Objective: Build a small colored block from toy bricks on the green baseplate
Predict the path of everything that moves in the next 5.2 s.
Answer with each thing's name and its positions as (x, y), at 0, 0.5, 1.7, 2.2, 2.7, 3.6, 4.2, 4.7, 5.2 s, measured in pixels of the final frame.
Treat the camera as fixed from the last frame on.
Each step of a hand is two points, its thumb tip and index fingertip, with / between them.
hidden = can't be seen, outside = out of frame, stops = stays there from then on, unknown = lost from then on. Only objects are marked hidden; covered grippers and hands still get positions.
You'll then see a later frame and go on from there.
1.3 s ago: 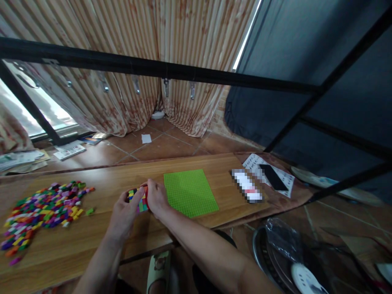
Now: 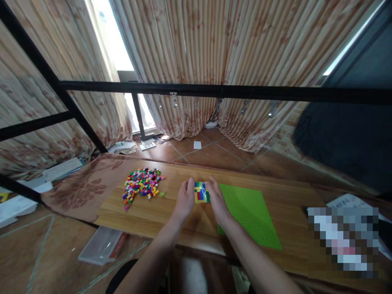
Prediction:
multicolored toy brick block: (202, 193) (202, 196) (203, 198) (202, 199) (200, 196) (209, 196) (194, 193) (173, 184) (168, 183)
yellow and lavender brick piece: hidden hidden hidden hidden hidden hidden (215, 192) (194, 196) (194, 196)
left hand: (194, 179)/(197, 188) (196, 184)/(200, 192) (197, 183)/(200, 184) (193, 182)/(204, 191) (188, 183)/(197, 188) (198, 183)/(202, 182) (184, 177)/(190, 183) (160, 171)/(167, 175) (155, 170)/(160, 173)
right hand: (206, 184)/(206, 177) (204, 183)/(201, 188) (205, 184)/(204, 181) (205, 185)/(201, 190) unknown

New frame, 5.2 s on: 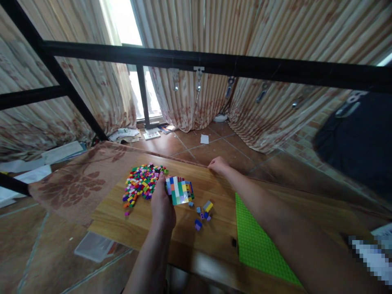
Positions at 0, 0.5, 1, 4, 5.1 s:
multicolored toy brick block: (179, 191) (179, 192) (188, 208) (138, 262) (183, 205)
small purple toy brick: (215, 183) (219, 204) (224, 233) hidden (232, 235)
blue and yellow brick piece: hidden hidden hidden outside (224, 243)
left hand: (165, 173)/(169, 177) (165, 175)/(170, 178) (182, 188)/(181, 203) outside (196, 222)/(171, 203)
right hand: (208, 168)/(209, 168) (208, 165)/(210, 164) (227, 222)/(226, 216) outside (228, 242)/(226, 229)

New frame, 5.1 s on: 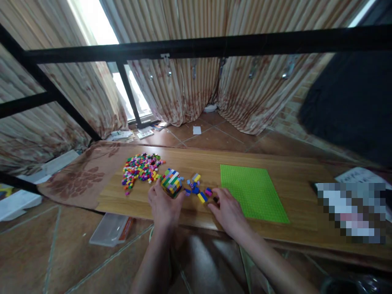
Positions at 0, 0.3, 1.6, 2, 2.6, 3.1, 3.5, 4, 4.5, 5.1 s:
multicolored toy brick block: (172, 182) hidden (204, 182) (205, 180) (202, 180) (206, 179) (206, 180) (210, 179) (203, 176) (205, 176)
right hand: (213, 203)/(210, 193) (214, 194)/(210, 187) (212, 163)/(203, 167) (212, 163)/(203, 165) (213, 170)/(207, 166) (212, 170)/(210, 169) (217, 169)/(214, 169) (221, 169)/(218, 168) (206, 174)/(212, 163) (211, 169)/(212, 168)

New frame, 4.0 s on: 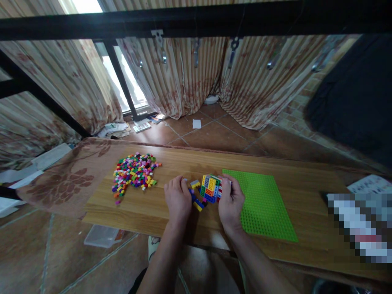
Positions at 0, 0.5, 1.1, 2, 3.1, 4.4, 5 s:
left hand: (183, 180)/(185, 178) (202, 183)/(201, 178) (207, 180)/(206, 181) (192, 179)/(197, 174) (195, 171)/(206, 175) (192, 176)/(200, 176) (188, 177)/(197, 175)
right hand: (226, 180)/(222, 177) (208, 188)/(215, 174) (214, 181)/(215, 178) (210, 184)/(217, 175) (201, 200)/(215, 182) (207, 185)/(216, 176) (220, 181)/(224, 174)

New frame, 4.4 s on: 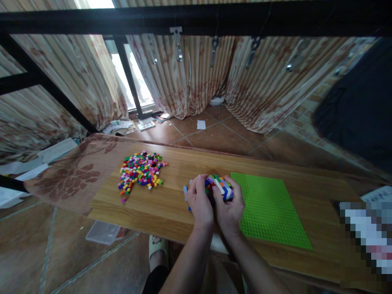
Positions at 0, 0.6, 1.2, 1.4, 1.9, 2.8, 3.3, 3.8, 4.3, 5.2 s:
multicolored toy brick block: (217, 187) (226, 186) (224, 187) (221, 189) (213, 190) (204, 184) (202, 183) (215, 185) (213, 187) (196, 176)
right hand: (216, 187)/(225, 178) (229, 184)/(233, 177) (241, 177)/(227, 174) (234, 175)/(221, 172) (227, 177)/(215, 176) (226, 176)/(227, 172) (213, 178)/(210, 173) (224, 177)/(215, 176) (241, 174)/(226, 171) (217, 187)/(211, 175)

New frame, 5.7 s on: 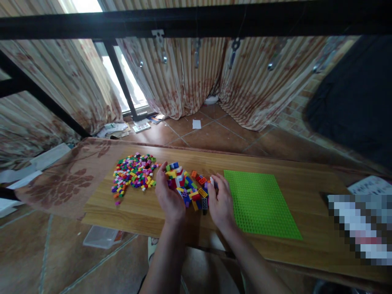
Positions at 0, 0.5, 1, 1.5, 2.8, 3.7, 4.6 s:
multicolored toy brick block: (175, 176) (204, 181) (208, 192) (209, 187) (203, 195) (204, 192) (192, 192)
left hand: (161, 173)/(166, 162) (194, 182)/(196, 170) (192, 186)/(201, 177) (216, 196)/(197, 171) (214, 195)/(207, 183) (201, 184)/(200, 182) (181, 180)/(184, 180)
right hand: (212, 184)/(210, 176) (207, 182)/(209, 168) (223, 175)/(205, 176) (205, 185)/(210, 168) (213, 177)/(200, 180) (220, 177)/(211, 180) (218, 177)/(211, 172)

